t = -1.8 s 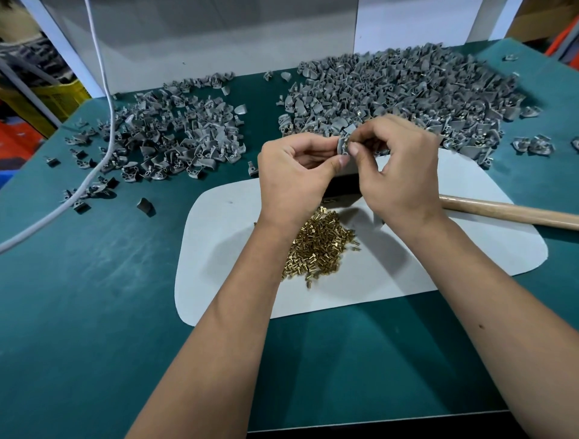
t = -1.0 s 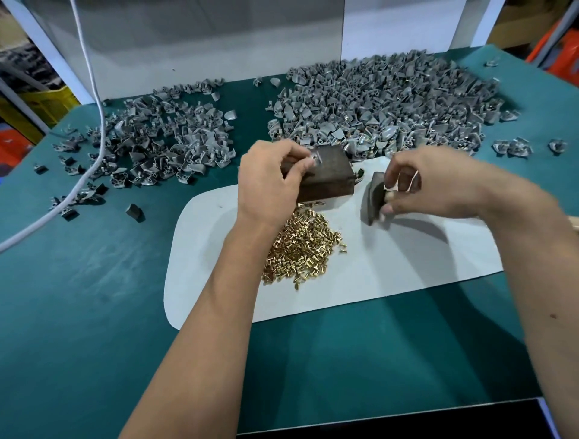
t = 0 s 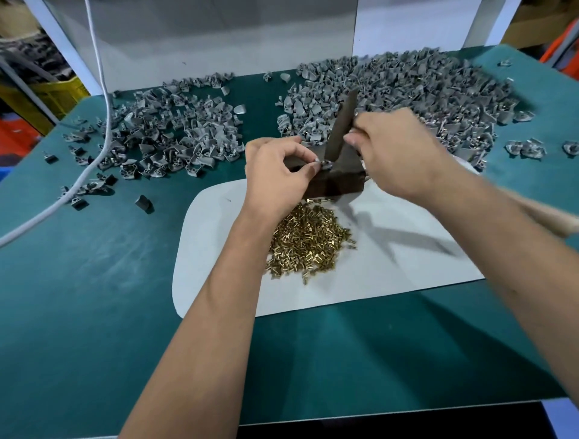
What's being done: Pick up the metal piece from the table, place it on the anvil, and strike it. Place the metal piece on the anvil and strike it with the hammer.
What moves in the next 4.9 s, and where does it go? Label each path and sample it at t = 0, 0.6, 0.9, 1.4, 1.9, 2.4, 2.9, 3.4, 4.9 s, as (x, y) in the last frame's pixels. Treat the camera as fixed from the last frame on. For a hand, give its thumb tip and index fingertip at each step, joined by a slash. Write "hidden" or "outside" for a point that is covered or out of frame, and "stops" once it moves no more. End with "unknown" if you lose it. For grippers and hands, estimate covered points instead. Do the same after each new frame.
hammer with wooden handle: (342, 127) (337, 126) (341, 127) (357, 70) (391, 154) (461, 206) stops
left hand: (318, 166)/(319, 162) (317, 166)/(319, 161) (317, 166)/(318, 161) (316, 166)/(317, 162) (320, 166)/(323, 161) (318, 165)/(324, 160) (180, 186)/(171, 181) (170, 198)/(163, 189) (311, 152)/(314, 137)
right hand: (348, 132)/(356, 145) (342, 128)/(351, 138) (347, 130)/(355, 139) (353, 89)/(359, 96) (394, 158)/(406, 157) (330, 164)/(332, 145) (322, 140)/(353, 139) (245, 205)/(245, 195) (339, 153)/(327, 142)

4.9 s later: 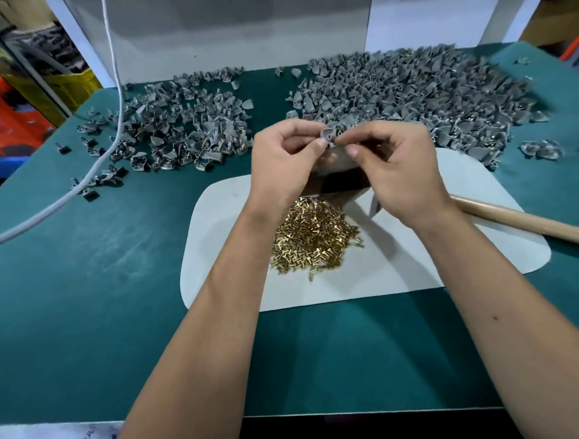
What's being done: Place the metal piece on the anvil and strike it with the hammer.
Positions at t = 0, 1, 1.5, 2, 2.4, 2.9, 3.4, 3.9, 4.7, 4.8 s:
hammer with wooden handle: (479, 209) (479, 209) (479, 209) (479, 209) (479, 209) (479, 209) (395, 182) (352, 109) (334, 123) (333, 121)
small grey metal piece: (327, 136) (344, 145) (339, 143) (342, 137) (338, 144) (342, 148) (329, 159) stops
left hand: (321, 148)/(325, 133) (332, 158)/(338, 149) (334, 156)/(332, 145) (341, 160)/(335, 134) (340, 166)/(331, 144) (340, 168)/(335, 144) (322, 163)/(325, 155) (323, 164)/(325, 158) stops
right hand: (350, 150)/(338, 139) (357, 152)/(354, 133) (351, 144)/(349, 136) (355, 138)/(352, 135) (353, 144)/(348, 143) (352, 149)/(345, 146) (405, 187)/(422, 193) (363, 112)/(365, 129) (343, 121)/(348, 129) (344, 117)/(348, 127)

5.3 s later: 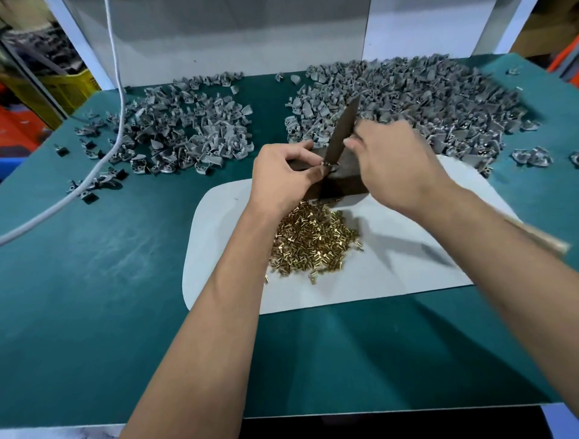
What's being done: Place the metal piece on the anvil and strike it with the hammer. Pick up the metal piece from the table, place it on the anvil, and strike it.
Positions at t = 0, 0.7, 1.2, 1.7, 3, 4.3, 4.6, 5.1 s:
hammer with wooden handle: (342, 131) (349, 121) (387, 132) (474, 206) stops
small grey metal piece: hidden hidden hidden hidden (275, 171) (267, 149) (272, 137) (298, 131)
left hand: (324, 173)/(326, 163) (327, 176)/(327, 166) (323, 169)/(328, 162) (323, 168)/(329, 162) (262, 175)/(270, 161) (262, 153)/(267, 153) (272, 147)/(267, 137) (302, 144)/(296, 132)
right hand: (348, 133)/(354, 146) (357, 116)/(362, 125) (383, 146)/(397, 149) (360, 170)/(361, 152) (348, 201)/(330, 199) (304, 218)/(306, 220) (305, 214)/(311, 216) (318, 177)/(328, 173)

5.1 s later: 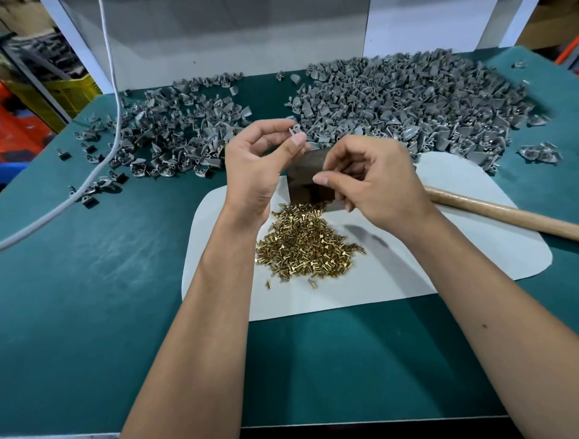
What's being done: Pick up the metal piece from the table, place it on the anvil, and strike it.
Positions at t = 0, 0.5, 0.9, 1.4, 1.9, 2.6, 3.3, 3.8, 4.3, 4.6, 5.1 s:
small grey metal piece: (296, 131) (327, 148) (328, 149) (306, 112) (258, 185) (287, 169) (324, 149) (330, 152) (336, 157) (334, 159) (331, 153)
left hand: (301, 145)/(294, 132) (330, 169)/(323, 144) (330, 168)/(323, 144) (307, 118)/(299, 110) (235, 163)/(237, 143) (267, 155)/(262, 152) (318, 157)/(321, 138) (326, 164)/(329, 140) (334, 173)/(337, 150) (332, 174)/(333, 149) (324, 161)/(329, 146)
right hand: (317, 178)/(327, 174) (345, 155)/(344, 139) (346, 152)/(356, 131) (347, 157)/(350, 138) (334, 166)/(336, 150) (331, 170)/(333, 151) (342, 153)/(350, 137) (343, 153)/(349, 137) (348, 162)/(349, 141) (347, 163)/(348, 144) (347, 153)/(345, 146)

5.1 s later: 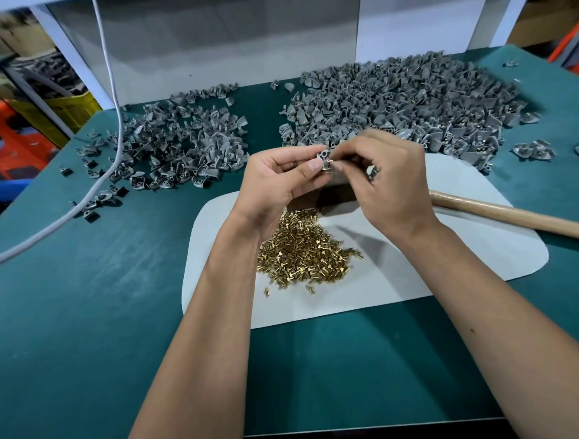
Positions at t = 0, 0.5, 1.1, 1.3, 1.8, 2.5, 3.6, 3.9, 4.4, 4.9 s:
hammer with wooden handle: (472, 206) (472, 206) (472, 206) (472, 206) (404, 190) (345, 104) (341, 136) (336, 136) (330, 138) (358, 131)
small grey metal piece: (325, 159) (339, 154) (344, 155) (326, 154) (327, 173) stops
left hand: (317, 168)/(321, 153) (339, 174)/(334, 155) (346, 181)/(344, 162) (323, 166)/(320, 145) (317, 169)/(324, 163) stops
right hand: (340, 159)/(337, 153) (353, 152)/(350, 152) (354, 157)/(348, 158) (362, 154)/(360, 155) (414, 195)/(428, 197) (353, 116)/(358, 130) (352, 130)/(363, 138) (345, 132)/(359, 142) (343, 129)/(354, 139) (364, 133)/(373, 141)

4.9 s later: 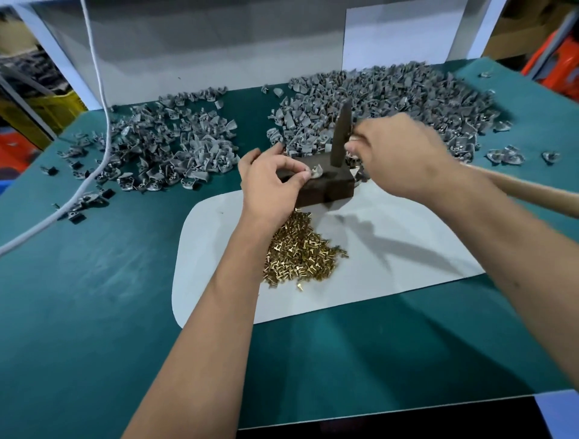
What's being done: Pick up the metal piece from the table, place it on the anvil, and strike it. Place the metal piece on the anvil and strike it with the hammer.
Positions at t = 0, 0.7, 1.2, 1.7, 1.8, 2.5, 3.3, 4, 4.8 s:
hammer with wooden handle: (341, 135) (452, 208) stops
small grey metal piece: hidden hidden hidden hidden hidden (228, 151) (281, 140) (332, 157) (335, 166)
left hand: (306, 175)/(309, 169) (313, 179)/(317, 172) (197, 177)/(195, 171) (211, 188)/(210, 184) (204, 187)/(203, 182) (240, 156)/(236, 151) (282, 154)/(282, 134) (325, 173)/(326, 158) (328, 179)/(330, 161)
right hand: (349, 137)/(358, 145) (339, 183)/(336, 163) (318, 135)/(353, 139) (261, 203)/(255, 199) (263, 215)/(251, 210) (282, 196)/(279, 191) (347, 162)/(333, 152) (340, 161)/(351, 143) (347, 170)/(348, 163)

